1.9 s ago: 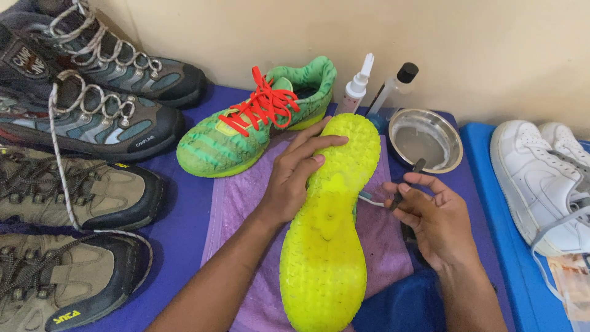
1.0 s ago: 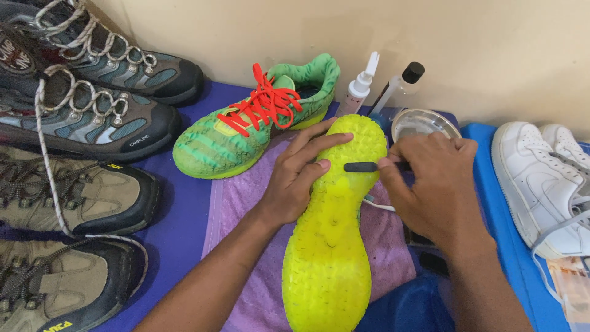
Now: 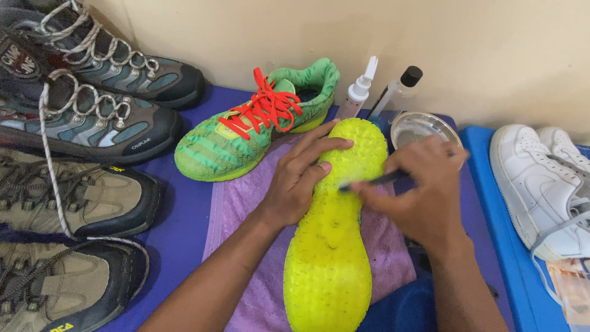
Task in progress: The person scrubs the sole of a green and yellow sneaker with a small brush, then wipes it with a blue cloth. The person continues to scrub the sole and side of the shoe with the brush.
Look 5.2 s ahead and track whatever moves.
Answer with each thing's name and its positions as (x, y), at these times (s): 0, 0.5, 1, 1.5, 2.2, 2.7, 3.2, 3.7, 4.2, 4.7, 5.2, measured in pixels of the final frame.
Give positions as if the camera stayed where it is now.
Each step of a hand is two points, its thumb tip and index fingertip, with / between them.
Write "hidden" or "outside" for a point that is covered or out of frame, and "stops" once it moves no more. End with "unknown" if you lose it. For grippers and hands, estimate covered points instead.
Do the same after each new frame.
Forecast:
small black toothbrush: (395, 175) (398, 169) (392, 170) (376, 192) (372, 228) (377, 219) (386, 212) (377, 240) (367, 241) (367, 242) (357, 231)
right hand: (347, 187)/(387, 177) (353, 173)/(387, 169) (343, 165)/(375, 170) (324, 210)/(359, 195) (327, 264)/(356, 240) (332, 258)/(360, 236) (340, 241)/(368, 226) (337, 282)/(367, 252) (328, 283)/(351, 255) (323, 281)/(355, 258) (302, 259)/(338, 238)

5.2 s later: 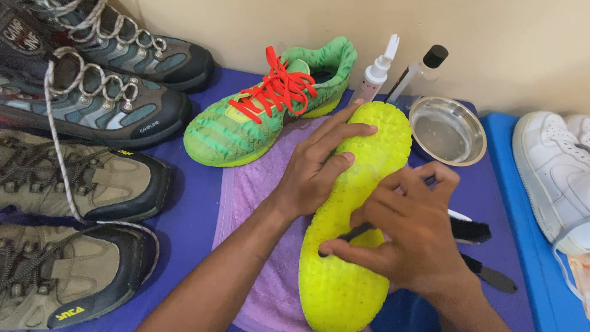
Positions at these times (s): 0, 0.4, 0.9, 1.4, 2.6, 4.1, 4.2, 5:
small black toothbrush: (376, 220) (381, 209) (423, 165) (425, 114) (408, 118) (424, 128) (423, 130) (419, 116)
left hand: (348, 157)/(372, 130) (346, 158)/(372, 131) (344, 157)/(356, 103) (355, 166)/(360, 110) (357, 168)/(358, 108) (352, 173)/(360, 111) stops
right hand: (317, 248)/(355, 227) (326, 231)/(363, 216) (362, 171)/(399, 169) (375, 123)/(404, 119) (354, 127)/(381, 121) (370, 143)/(403, 131) (369, 145)/(402, 129) (370, 125)/(397, 117)

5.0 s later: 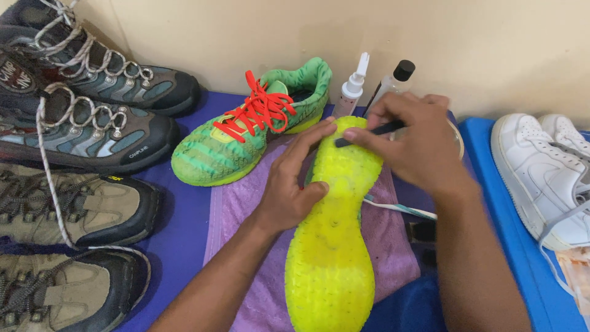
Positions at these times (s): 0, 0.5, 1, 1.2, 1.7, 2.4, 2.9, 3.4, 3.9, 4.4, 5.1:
small black toothbrush: (389, 127) (415, 128) (400, 130) (429, 132) (403, 134) (431, 131) (400, 131) (411, 142) (448, 158) (447, 169) (389, 225)
left hand: (326, 182)/(333, 128) (328, 186)/(342, 139) (325, 186)/(339, 139) (330, 183)/(339, 141) (324, 188)/(338, 142) (325, 187)/(336, 143) (321, 188)/(334, 143) (324, 186)/(334, 142) (320, 187)/(334, 141) (320, 186)/(334, 141) (319, 187)/(346, 149)
right hand: (345, 138)/(370, 129) (368, 134)/(396, 127) (355, 139)/(379, 130) (380, 137)/(410, 136) (356, 146)/(382, 134) (385, 134)/(415, 134) (361, 133)/(384, 134) (368, 147)/(392, 150) (442, 160)/(434, 152) (445, 174)/(440, 159) (370, 230)/(366, 228)

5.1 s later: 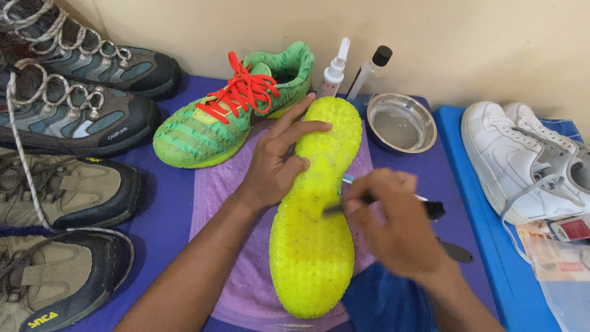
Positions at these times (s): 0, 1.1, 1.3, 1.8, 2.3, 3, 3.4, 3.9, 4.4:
small black toothbrush: (367, 199) (349, 180) (343, 183) (334, 187) (345, 196) (356, 246) (366, 258) (365, 260) (381, 244)
right hand: (350, 204)/(346, 203) (307, 190)/(333, 181) (298, 207)/(320, 189) (291, 209)/(315, 197) (300, 215)/(327, 200) (315, 272)/(335, 260) (327, 285)/(349, 272) (323, 291)/(350, 280) (331, 261)/(361, 252)

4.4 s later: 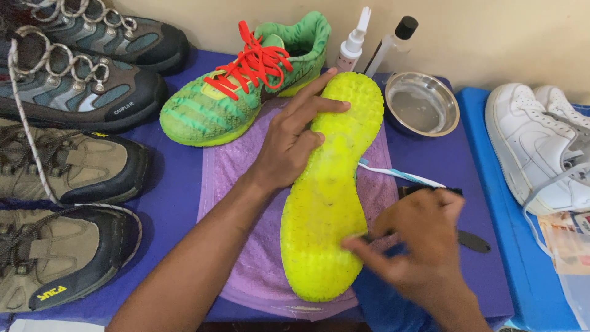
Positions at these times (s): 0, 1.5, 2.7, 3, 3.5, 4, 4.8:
small black toothbrush: (397, 231) (329, 230) (338, 242) (351, 261) (379, 259) (409, 248) (417, 257)
right hand: (343, 246)/(375, 238) (279, 269)/(308, 247) (279, 282)/(318, 272) (301, 291)/(331, 278) (326, 283)/(356, 274) (359, 255)/(388, 251) (364, 263)/(398, 258)

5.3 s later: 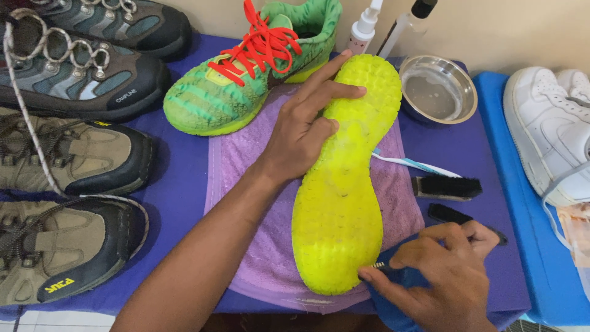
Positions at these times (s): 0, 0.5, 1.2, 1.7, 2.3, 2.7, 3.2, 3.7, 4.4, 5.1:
small black toothbrush: (416, 257) (466, 239) (368, 257) (374, 277) (359, 274) (382, 246) (383, 232) (383, 266) (401, 269) (396, 235)
right hand: (361, 269)/(395, 266) (415, 226)/(459, 240) (313, 284)/(345, 277) (317, 291)/(357, 296) (302, 290)/(342, 295) (323, 252)/(360, 257) (330, 253)/(360, 243) (334, 289)/(370, 285) (340, 294)/(375, 289) (341, 262)/(374, 248)

